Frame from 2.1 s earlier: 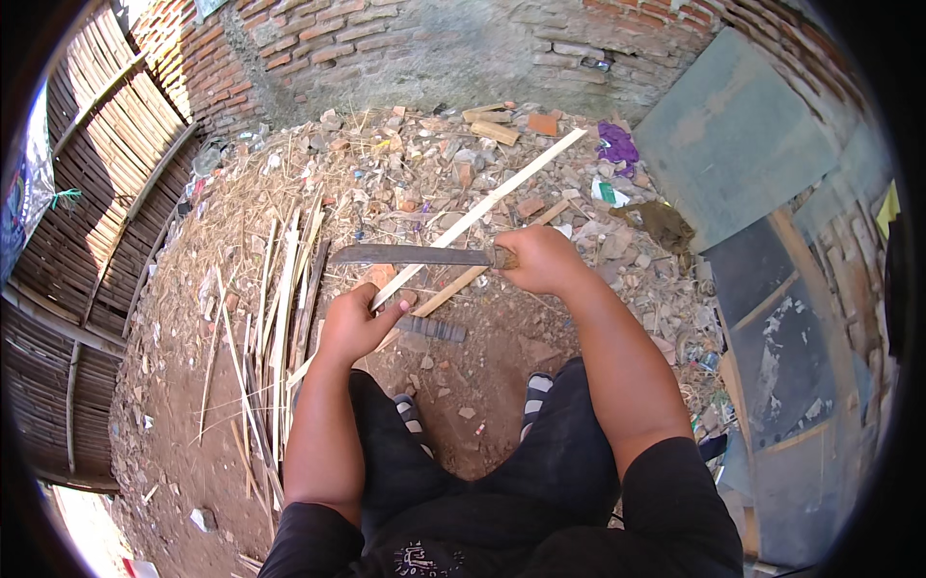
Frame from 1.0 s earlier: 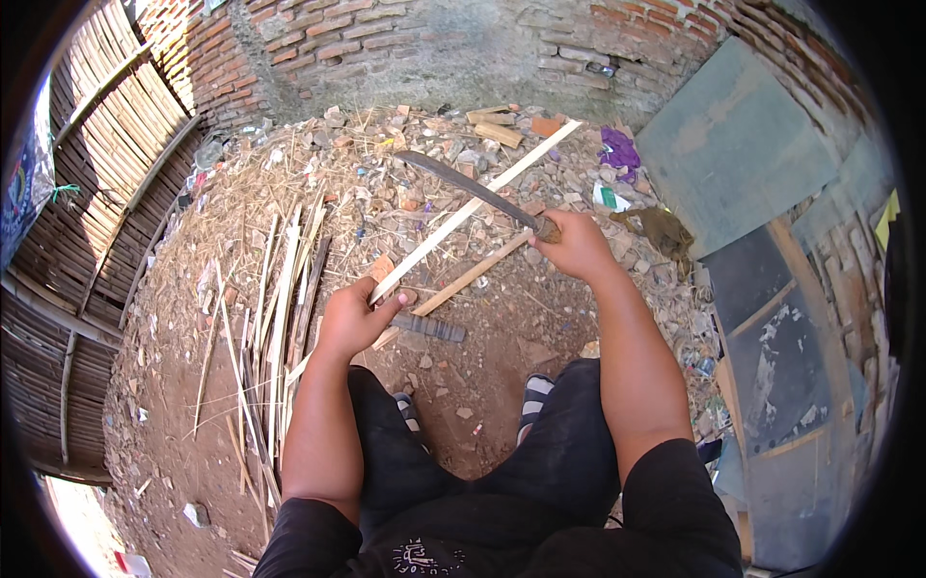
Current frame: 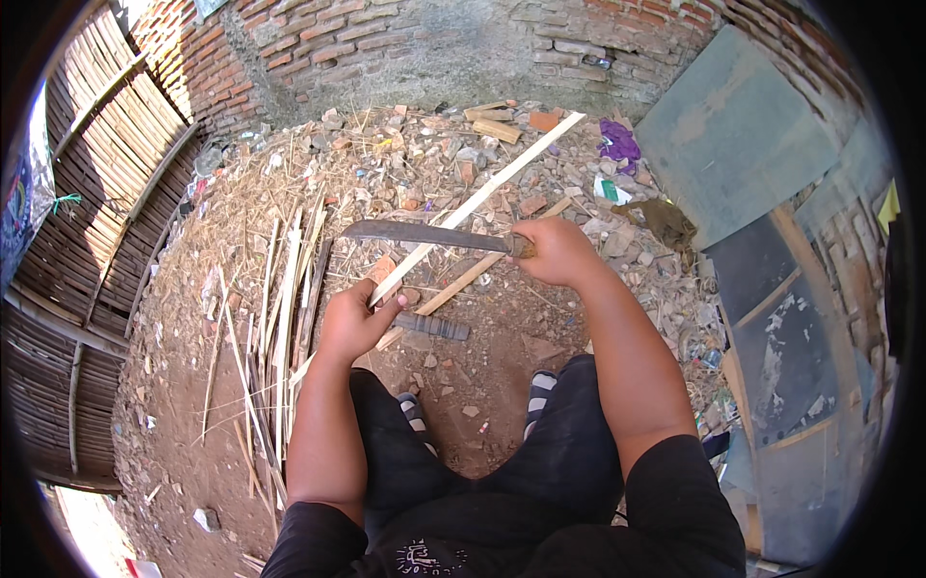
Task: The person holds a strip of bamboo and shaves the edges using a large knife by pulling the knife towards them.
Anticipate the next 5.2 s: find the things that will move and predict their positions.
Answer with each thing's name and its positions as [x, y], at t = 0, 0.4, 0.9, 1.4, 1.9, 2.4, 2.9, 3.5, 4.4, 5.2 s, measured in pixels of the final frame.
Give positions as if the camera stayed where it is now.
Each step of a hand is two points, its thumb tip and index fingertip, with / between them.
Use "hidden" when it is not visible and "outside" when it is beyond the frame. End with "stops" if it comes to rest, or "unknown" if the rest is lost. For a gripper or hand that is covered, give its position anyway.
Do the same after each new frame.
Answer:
large knife with wooden handle: [446, 237] [440, 239] [473, 195] [459, 214] [430, 261] [445, 234] [446, 238] [449, 234] [456, 220] [459, 206]
left hand: [404, 301]/[378, 308] [404, 301]/[379, 309] [405, 298]/[378, 305] [403, 301]/[376, 306] [404, 302]/[377, 310] [405, 300]/[378, 308] [385, 303]/[376, 301] [381, 293]/[374, 289] [395, 295]/[374, 304] [397, 291]/[375, 304]
right hand: [514, 264]/[511, 241] [506, 265]/[510, 245] [528, 246]/[534, 222] [515, 253]/[522, 234] [503, 278]/[498, 253] [507, 264]/[512, 244] [510, 267]/[514, 244] [514, 262]/[519, 244] [516, 258]/[521, 240] [518, 251]/[521, 227]

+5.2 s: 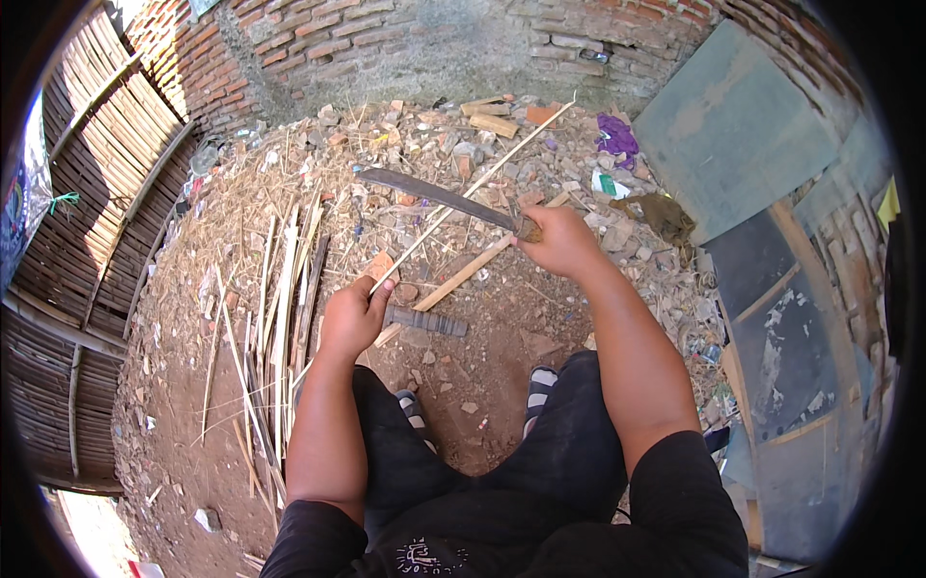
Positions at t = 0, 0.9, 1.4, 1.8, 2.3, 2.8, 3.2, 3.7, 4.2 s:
long pale bamboo strip: [431, 227] [437, 229] [439, 230] [444, 226] [443, 223] [442, 228] [448, 214] [454, 215] [442, 216]
large knife with wooden handle: [456, 201] [417, 256] [415, 263] [402, 264] [442, 200] [480, 175] [419, 258] [404, 269] [457, 192]
left hand: [394, 287]/[372, 301] [405, 297]/[375, 306] [408, 293]/[379, 300] [412, 289]/[382, 297] [414, 290]/[381, 301] [408, 296]/[376, 308] stops
right hand: [516, 246]/[519, 221] [492, 273]/[490, 252] [492, 273]/[489, 254] [479, 273]/[485, 256] [500, 247]/[505, 231] [521, 234]/[529, 215] [492, 276]/[491, 256] [486, 277]/[479, 259] [510, 245]/[514, 222]

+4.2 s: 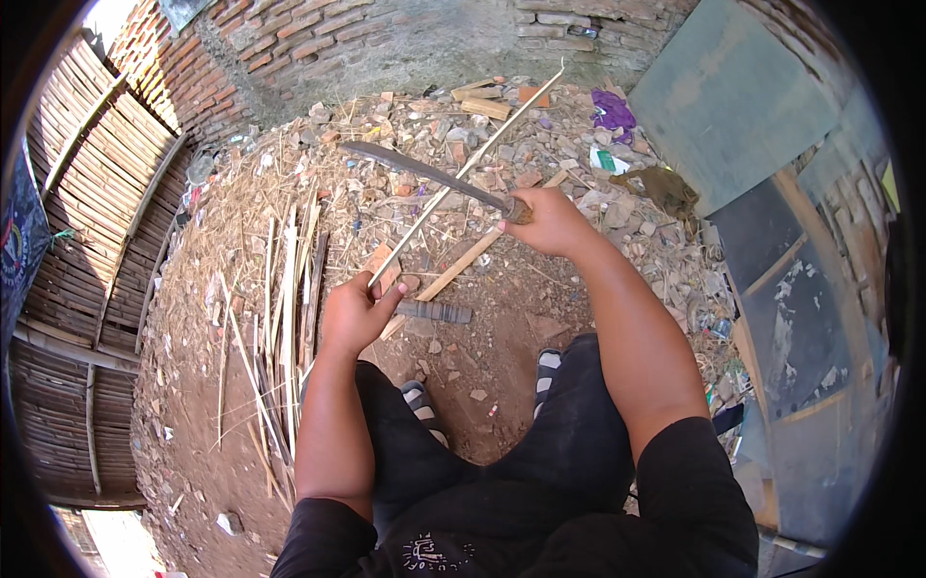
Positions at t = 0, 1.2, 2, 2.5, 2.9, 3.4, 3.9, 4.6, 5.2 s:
large knife with wooden handle: [444, 179] [450, 177] [443, 178] [453, 172] [404, 258] [421, 210] [448, 183] [421, 225] [429, 215]
left hand: [404, 291]/[373, 305] [392, 288]/[362, 302] [383, 275]/[355, 292] [383, 276]/[355, 294] [390, 279]/[361, 295] [392, 285]/[362, 300] [399, 293]/[370, 301] stops
right hand: [503, 229]/[506, 205] [509, 219]/[518, 199] [506, 223]/[509, 202] [508, 221]/[515, 194] [484, 260]/[482, 243] [493, 242]/[497, 226] [510, 224]/[516, 199] [489, 244]/[499, 232] [496, 243]/[501, 223]

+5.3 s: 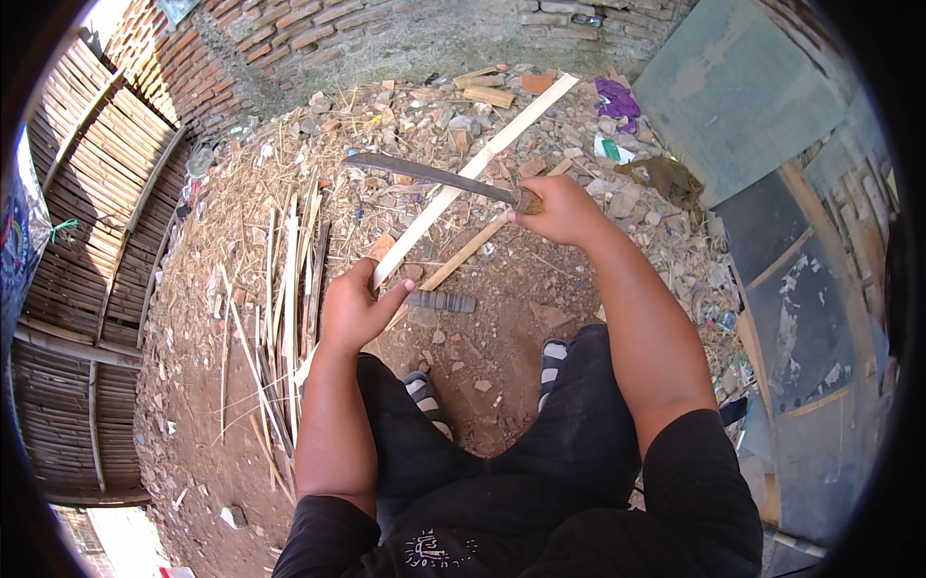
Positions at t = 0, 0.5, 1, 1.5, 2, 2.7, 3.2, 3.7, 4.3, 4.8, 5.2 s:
large knife with wooden handle: [450, 179] [440, 188] [417, 226] [412, 234] [419, 222] [427, 197] [471, 160] [426, 221] [414, 246] [493, 126] [421, 231]
right hand: [507, 223]/[517, 203] [500, 231]/[509, 209] [486, 247]/[492, 226] [485, 252]/[490, 228] [485, 247]/[491, 226] [492, 232]/[499, 213] [521, 207]/[533, 190] [496, 235]/[500, 207] [490, 245]/[488, 223] [533, 185]/[548, 169] [493, 237]/[495, 216]

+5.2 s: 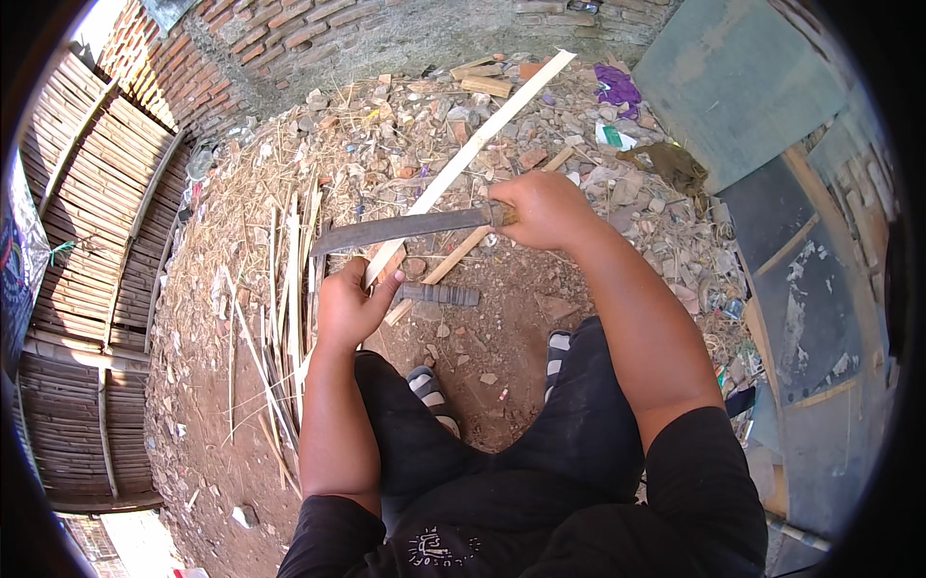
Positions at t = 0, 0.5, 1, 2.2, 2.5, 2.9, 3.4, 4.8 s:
large knife with wooden handle: [421, 224] [433, 176] [473, 148] [441, 172] [421, 224] [469, 147] [421, 206] [462, 147]
right hand: [494, 228]/[497, 207] [503, 211]/[508, 186] [528, 196]/[539, 173] [505, 210]/[513, 189] [494, 237]/[500, 215] [527, 190]/[538, 168] [497, 226]/[494, 202] [519, 191]/[525, 164]

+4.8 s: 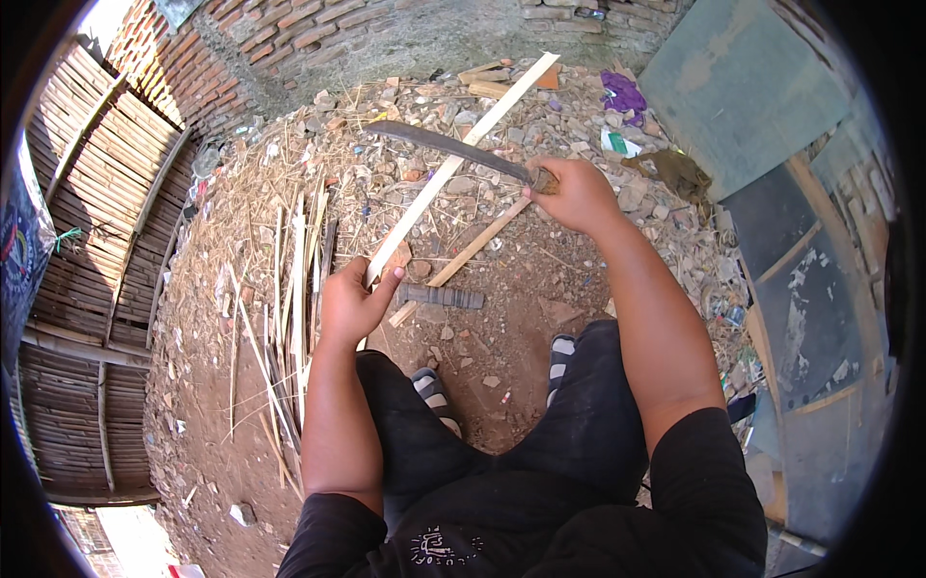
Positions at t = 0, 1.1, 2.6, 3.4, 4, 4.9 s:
large knife with wooden handle: [469, 152] [437, 195] [431, 202] [437, 188] [422, 227] [424, 205]
right hand: [524, 196]/[530, 170] [510, 218]/[510, 195] [506, 224]/[505, 202] [510, 214]/[512, 191] [507, 236]/[496, 217] [506, 225]/[503, 204]

